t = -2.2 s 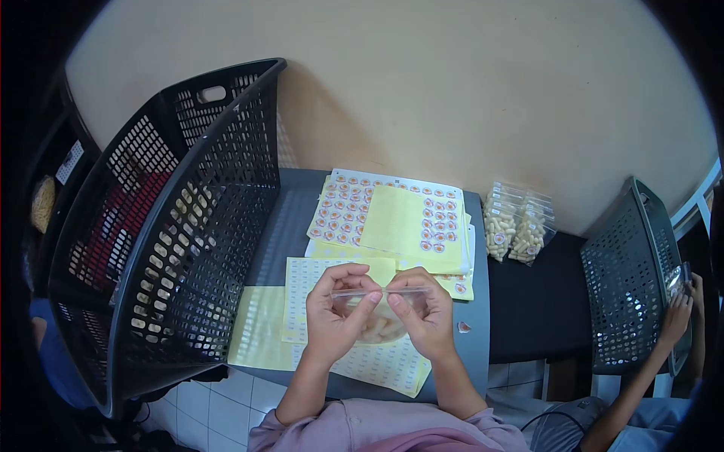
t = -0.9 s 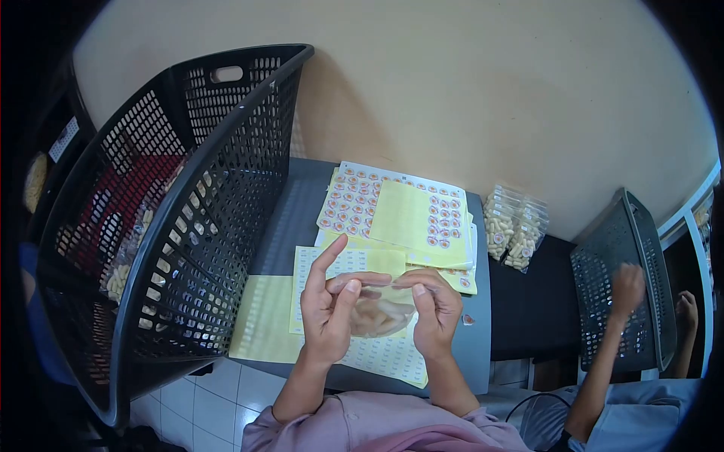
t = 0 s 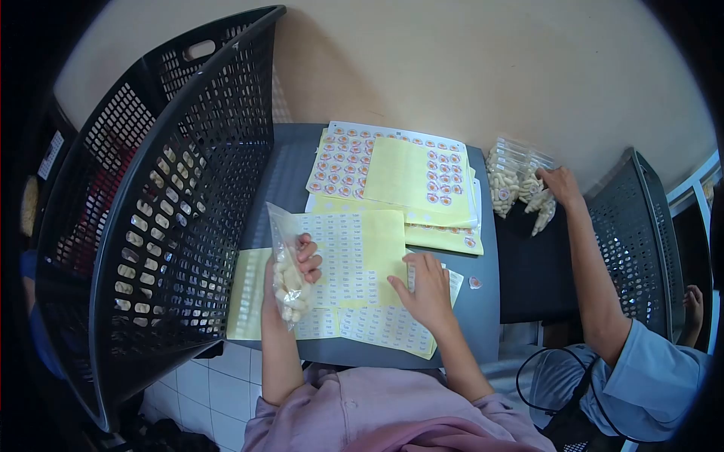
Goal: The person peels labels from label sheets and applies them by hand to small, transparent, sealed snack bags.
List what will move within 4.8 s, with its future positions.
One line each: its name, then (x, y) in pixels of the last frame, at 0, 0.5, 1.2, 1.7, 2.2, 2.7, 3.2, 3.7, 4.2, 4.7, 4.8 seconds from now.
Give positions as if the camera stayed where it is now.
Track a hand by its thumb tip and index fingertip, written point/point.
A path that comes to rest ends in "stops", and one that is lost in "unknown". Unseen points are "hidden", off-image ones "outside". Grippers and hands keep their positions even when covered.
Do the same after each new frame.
clear zip bag of pale snacks: (288, 271) (319, 286) (320, 285) (320, 286) (322, 285) (323, 285) (367, 273) (386, 267) (391, 266) stops
small white label: hidden hidden hidden hidden (366, 276) (369, 274) (473, 275) (378, 245) stops
left hand: (287, 238)/(305, 240) (316, 242)/(331, 254) stops
right hand: (396, 279)/(409, 260) (385, 280)/(397, 268) (371, 282)/(371, 265) (374, 276)/(373, 265) (369, 278)/(367, 266) (377, 275)/(377, 269) (473, 251)/(484, 236) (389, 249)/(411, 214) (385, 247)/(412, 211) stops

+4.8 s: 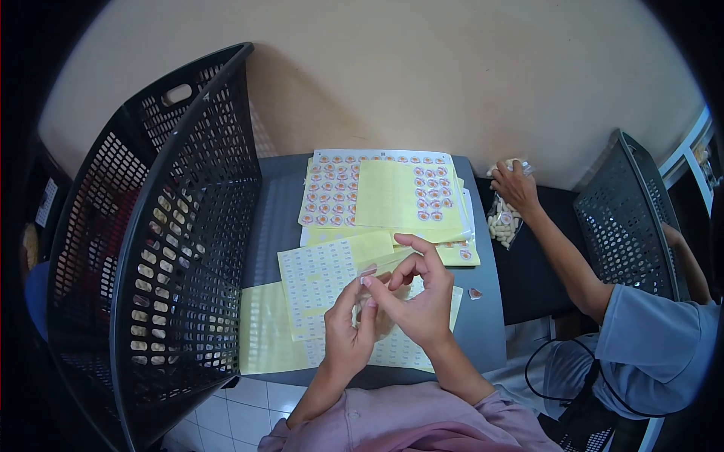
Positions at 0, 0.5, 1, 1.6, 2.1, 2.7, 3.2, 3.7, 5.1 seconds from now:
clear zip bag of pale snacks: (382, 296) (339, 287) (328, 255) (395, 193) (401, 191) (404, 194) (406, 195) (408, 194) (443, 204)
small white label: (364, 280) hidden hidden hidden hidden hidden hidden hidden (426, 182)
round pink and orange sticker: hidden hidden hidden hidden (423, 216) (424, 209) (428, 212) (428, 212) (484, 189)
left hand: (371, 297)/(371, 271) (306, 273)/(315, 256) (321, 242)/(333, 240) (389, 186)/(400, 183) (394, 187)/(406, 185) (392, 188)/(405, 185) (391, 187)/(405, 187) (391, 187)/(408, 187) (424, 186)/(429, 192)
right hand: (375, 278)/(397, 240) (467, 267)/(466, 254) (475, 250)/(478, 237) (431, 218)/(428, 207) (426, 218)/(426, 209) (428, 214)/(426, 212) (431, 216)/(428, 214) (431, 215)/(429, 215) (465, 209)/(487, 196)

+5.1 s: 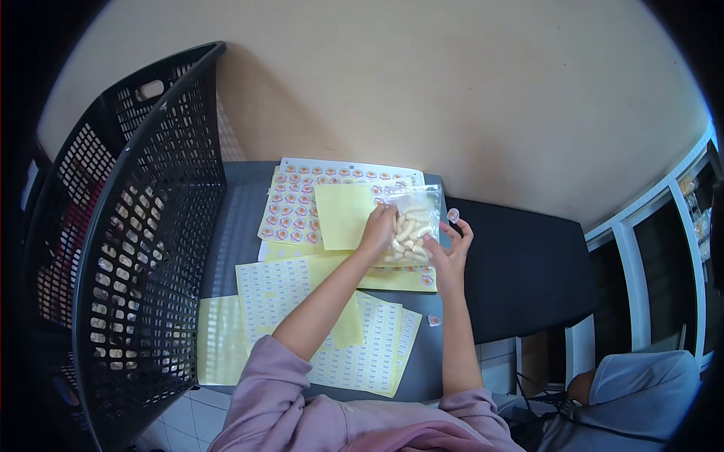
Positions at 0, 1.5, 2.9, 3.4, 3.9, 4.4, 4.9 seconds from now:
clear zip bag of pale snacks: (408, 227) (369, 304) (524, 230) (474, 191) (469, 189) stops
small white label: (393, 202) (346, 249) (531, 204) (465, 172) (461, 169) (475, 181) (475, 181)
round pink and orange sticker: (452, 215) (368, 293) (515, 233) (467, 198) (466, 194) (478, 204) (478, 204)
left hand: (390, 205)/(396, 212) (368, 300)/(369, 270) (417, 286)/(392, 240) (247, 348)/(237, 319) (249, 343)/(235, 316) (252, 367)/(249, 355) (211, 429)/(208, 425)
right hand: (430, 235)/(455, 222) (381, 306)/(386, 300) (506, 244)/(514, 232) (467, 204)/(474, 193) (465, 202)/(474, 191) (535, 179)/(541, 169) unknown

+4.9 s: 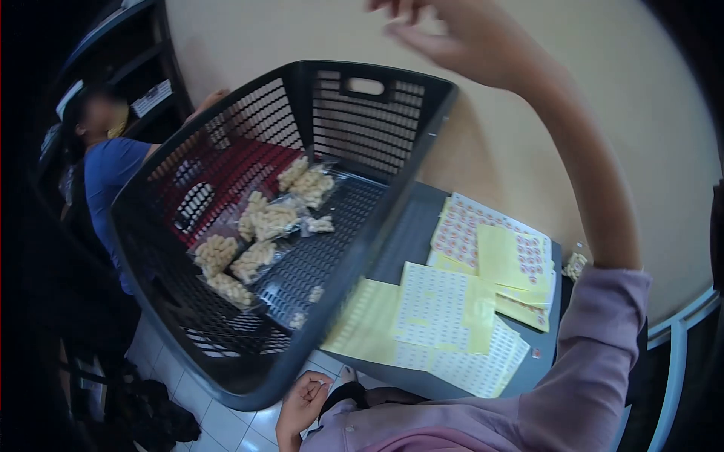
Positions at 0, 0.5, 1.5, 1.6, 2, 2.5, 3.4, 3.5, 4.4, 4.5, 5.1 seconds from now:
clear zip bag of pale snacks: (256, 260) (256, 260) (257, 262) (257, 262) (261, 261) (269, 55) (535, 334) (535, 337) (531, 314) stops
left hand: (328, 388)/(329, 384) (240, 378)/(235, 364) (243, 364)/(234, 348) (250, 369)/(241, 351) (251, 365)/(243, 353) (293, 377)/(294, 364) (532, 314)/(530, 316) (534, 315)/(531, 316) (535, 304)/(533, 282) (538, 303)/(535, 278) (540, 298)/(538, 259)
right hand: (395, 29)/(382, 6) (257, 200)/(255, 189) (265, 267)/(284, 238) (266, 267)/(280, 237) (266, 260)/(269, 258) (286, 16)/(295, 30) (550, 322)/(552, 310) (553, 318)/(553, 308) (544, 304)/(546, 298) stops

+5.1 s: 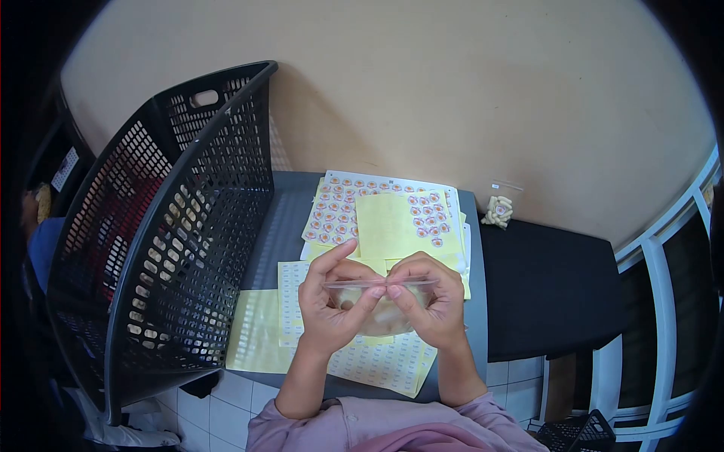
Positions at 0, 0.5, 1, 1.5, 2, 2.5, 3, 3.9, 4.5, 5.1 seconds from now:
clear zip bag of pale snacks: (380, 307) (386, 289) (383, 277) (383, 279) (383, 277) (385, 264) (398, 267) (375, 300) (368, 307) (367, 307)
left hand: (382, 288)/(351, 241) (387, 269)/(359, 238) (383, 259)/(351, 226) (384, 262)/(347, 224) (380, 259)/(342, 224) (375, 253)/(340, 217) (367, 252)/(330, 204) (364, 284)/(311, 225) (360, 292)/(319, 237) (359, 291)/(358, 282)
right hand: (389, 289)/(390, 281) (395, 272)/(397, 265) (396, 257)/(399, 251) (398, 261)/(401, 256) (402, 259)/(406, 252) (411, 251)/(413, 247) (423, 245)/(426, 242) (391, 282)/(396, 285) (379, 290)/(382, 292) (381, 305)/(387, 296)

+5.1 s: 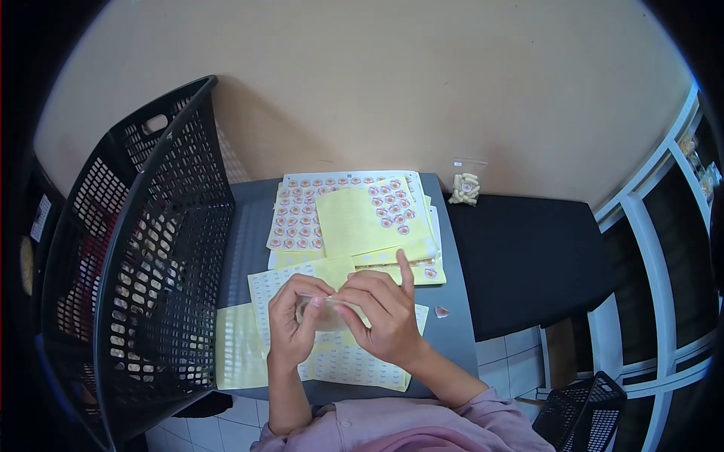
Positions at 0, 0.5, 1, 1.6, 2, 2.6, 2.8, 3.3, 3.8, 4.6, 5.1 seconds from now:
clear zip bag of pale snacks: (328, 311) (333, 250) (352, 240) (361, 246) (367, 246) (366, 248) (367, 248) (365, 248) (366, 248) (410, 226) (324, 263)
round pink and orange sticker: (404, 229) (404, 229) (404, 229) (400, 227) (406, 227) (407, 227) (409, 227) (414, 226) (425, 223) (440, 216) (356, 289)
left hand: (318, 295)/(316, 286) (357, 197)/(356, 212) (371, 203)/(381, 214) (369, 203)/(381, 214) (372, 202)/(386, 214) (369, 204)/(389, 216) (369, 205)/(389, 216) (370, 205)/(389, 217) (371, 203)/(389, 217) (388, 212)/(398, 210) (334, 299)/(313, 263)
right hand: (342, 307)/(346, 297) (433, 225)/(426, 216) (408, 230)/(400, 228) (401, 231)/(404, 231) (407, 229)/(409, 230) (411, 227)/(414, 229) (413, 227)/(415, 230) (418, 224)/(419, 229) (428, 220)/(425, 227) (445, 220)/(415, 216) (369, 301)/(368, 301)

